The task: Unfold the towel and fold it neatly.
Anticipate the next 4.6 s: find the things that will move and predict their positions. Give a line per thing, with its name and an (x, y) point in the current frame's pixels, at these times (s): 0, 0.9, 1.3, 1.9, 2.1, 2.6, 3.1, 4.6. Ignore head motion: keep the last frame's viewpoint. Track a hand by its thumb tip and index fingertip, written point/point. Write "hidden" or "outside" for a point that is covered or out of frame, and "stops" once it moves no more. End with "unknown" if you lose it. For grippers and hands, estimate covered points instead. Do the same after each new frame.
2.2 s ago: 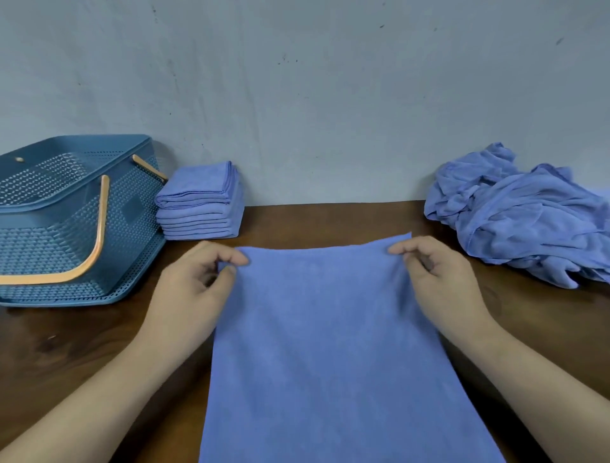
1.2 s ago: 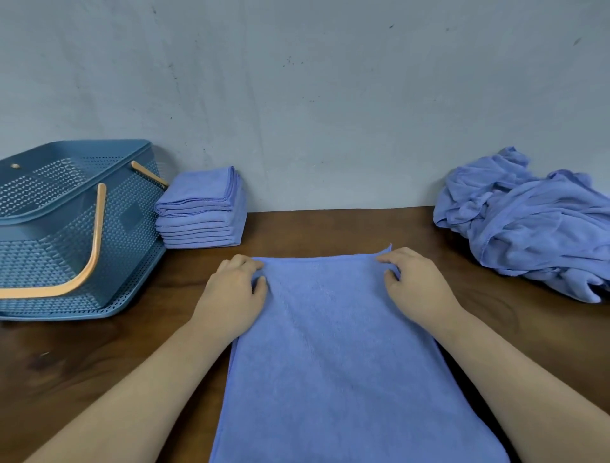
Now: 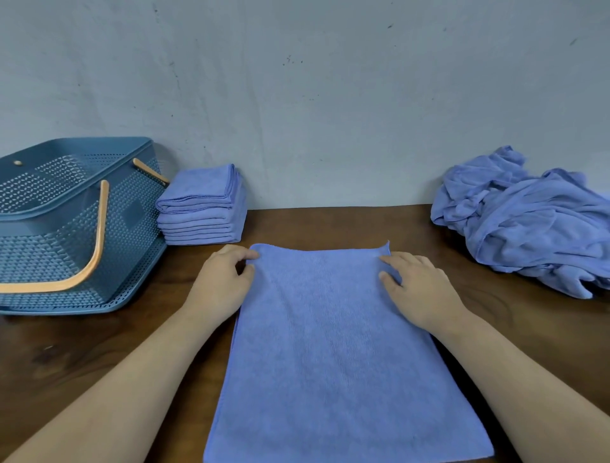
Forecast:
blue towel: (332, 339) (333, 340) (326, 344) (329, 345) (329, 338) (322, 339) (323, 353) (329, 358)
left hand: (248, 265)/(257, 255) (273, 269)/(273, 254) (300, 347)/(288, 292) (302, 280)/(281, 249) (300, 276)/(280, 246) (297, 366)/(293, 313) (282, 410)/(269, 330) outside/(341, 454)
right hand: (387, 272)/(382, 258) (378, 281)/(374, 262) (335, 328)/(340, 281) (349, 281)/(361, 252) (347, 275)/(358, 246) (339, 372)/(339, 316) (363, 438)/(355, 361) outside/(379, 453)

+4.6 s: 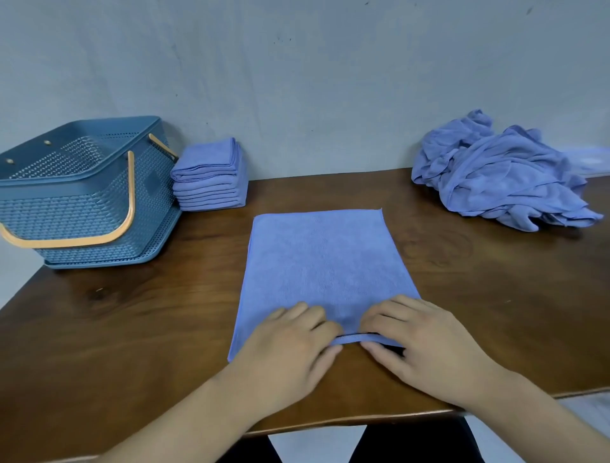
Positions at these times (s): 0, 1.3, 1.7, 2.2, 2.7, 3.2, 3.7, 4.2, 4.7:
blue towel: (324, 274) (328, 245) (325, 246) (324, 245) (323, 243) (321, 237) (323, 241) stops
left hand: (338, 346)/(336, 338) (241, 208)/(245, 203) (264, 215)/(265, 213) (264, 218)/(267, 214) (259, 210)/(261, 209) (320, 231)/(319, 217) (317, 248)/(311, 220) (316, 256)/(309, 219) (318, 257)/(308, 222)
right hand: (365, 340)/(363, 334) (396, 201)/(389, 198) (374, 212)/(374, 203) (381, 216)/(374, 206) (381, 215)/(376, 209) (331, 237)/(330, 225) (339, 255)/(338, 219) (342, 259)/(337, 220) (346, 249)/(340, 219)

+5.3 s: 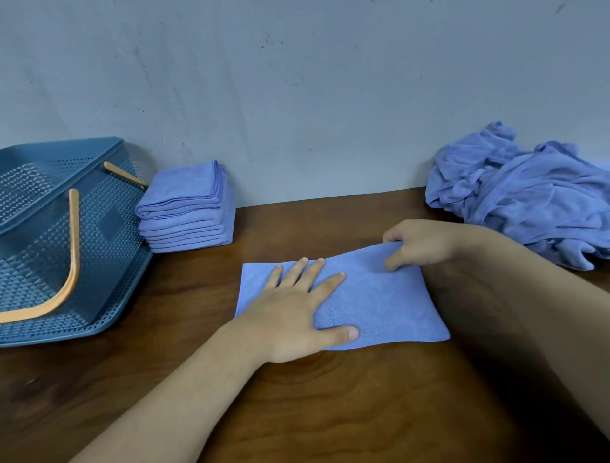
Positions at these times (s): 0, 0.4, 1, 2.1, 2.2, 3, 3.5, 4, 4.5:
blue towel: (341, 298) (341, 298) (345, 308) (288, 324) (283, 324) (279, 325) (288, 322) (294, 314) (296, 314)
left hand: (353, 329)/(345, 269) (354, 329)/(345, 269) (353, 296)/(338, 263) (245, 300)/(253, 289) (234, 294)/(252, 288) (281, 344)/(263, 275) (291, 287)/(251, 302) (272, 283)/(271, 255) (280, 296)/(294, 279)
right hand: (388, 267)/(397, 261) (407, 301)/(392, 273) (391, 278)/(359, 237) (268, 317)/(250, 284) (235, 318)/(224, 284) (279, 341)/(275, 281) (276, 349)/(279, 276) (281, 333)/(285, 269) (279, 334)/(281, 270)

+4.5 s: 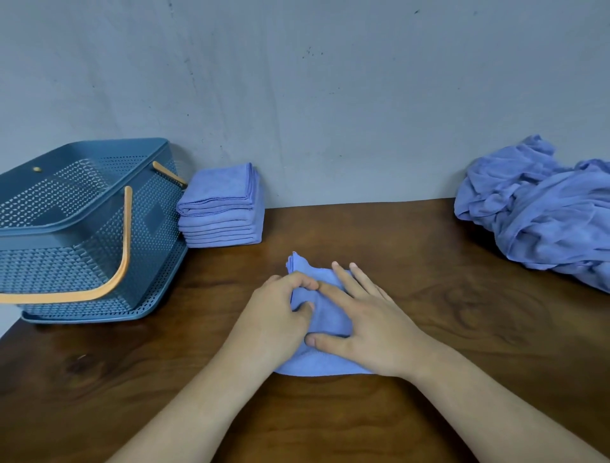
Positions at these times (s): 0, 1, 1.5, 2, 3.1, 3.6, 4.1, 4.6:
blue towel: (324, 317) (313, 276) (239, 211) (224, 178) (217, 181) stops
blue towel: hidden hidden hidden hidden hidden hidden (564, 223) (525, 250)
left hand: (308, 298)/(322, 282) (285, 253)/(292, 228) (208, 211)/(209, 172) (197, 175)/(200, 155) (317, 224)/(315, 211) (408, 291)/(408, 278) (405, 291)/(406, 279) (394, 279)/(396, 261)
right hand: (307, 335)/(310, 273) (335, 287)/(332, 251) (265, 206)/(254, 165) (236, 175)/(223, 162) (352, 209)/(355, 189) (526, 235)/(520, 225) (544, 209)/(545, 205) (450, 256)/(443, 237)

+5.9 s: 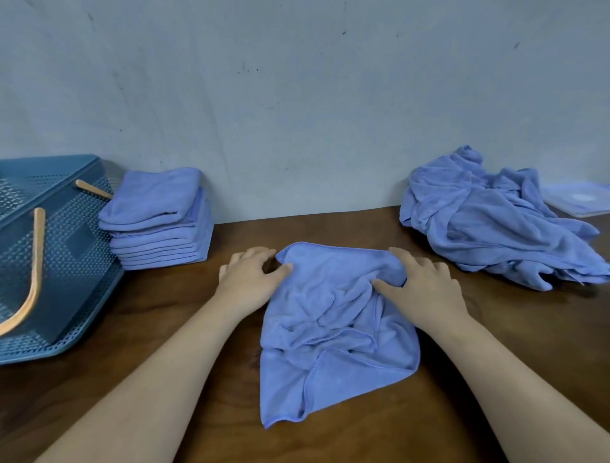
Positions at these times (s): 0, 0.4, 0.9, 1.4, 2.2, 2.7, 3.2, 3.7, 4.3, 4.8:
blue towel: (334, 325) (316, 313) (325, 294) (304, 291) (306, 284) (318, 308) (314, 309) (295, 306) (288, 313) (279, 314)
left hand: (290, 263)/(279, 252) (257, 244)/(246, 253) (268, 249)/(271, 232) (265, 260)/(262, 246) (272, 258)/(278, 247) (289, 329)/(309, 314) (257, 333)/(260, 335) (285, 325)/(298, 317) (287, 347)/(277, 339) (304, 330)/(297, 310)
right hand: (374, 279)/(390, 253) (338, 243)/(333, 243) (348, 238)/(348, 222) (365, 276)/(376, 275) (339, 270)/(349, 274) (351, 276)/(335, 286) (325, 291)/(326, 287) (337, 284)/(332, 282) (340, 313)/(331, 305) (306, 297)/(310, 302)

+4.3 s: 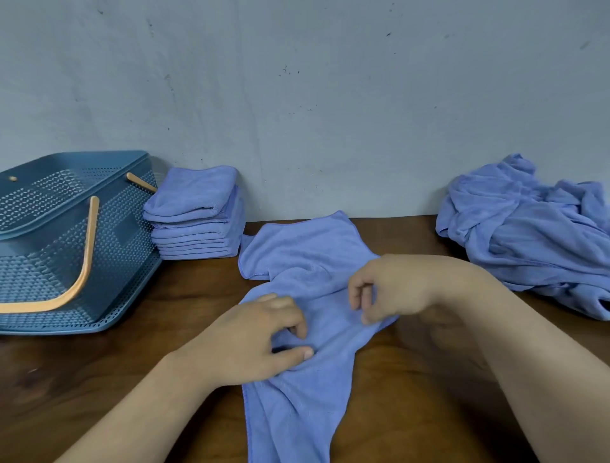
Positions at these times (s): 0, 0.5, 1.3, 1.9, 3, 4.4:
blue towel: (313, 315) (304, 316) (301, 317) (312, 319) (326, 330) (329, 330)
left hand: (309, 350)/(300, 340) (328, 334)/(322, 313) (294, 314)/(290, 312) (301, 326)/(302, 325) (326, 360)/(327, 344) (273, 253)/(279, 232)
right hand: (366, 321)/(357, 312) (332, 301)/(335, 306) (327, 315)/(319, 310) (406, 313)/(401, 315) (385, 307)/(373, 309) (361, 242)/(362, 228)

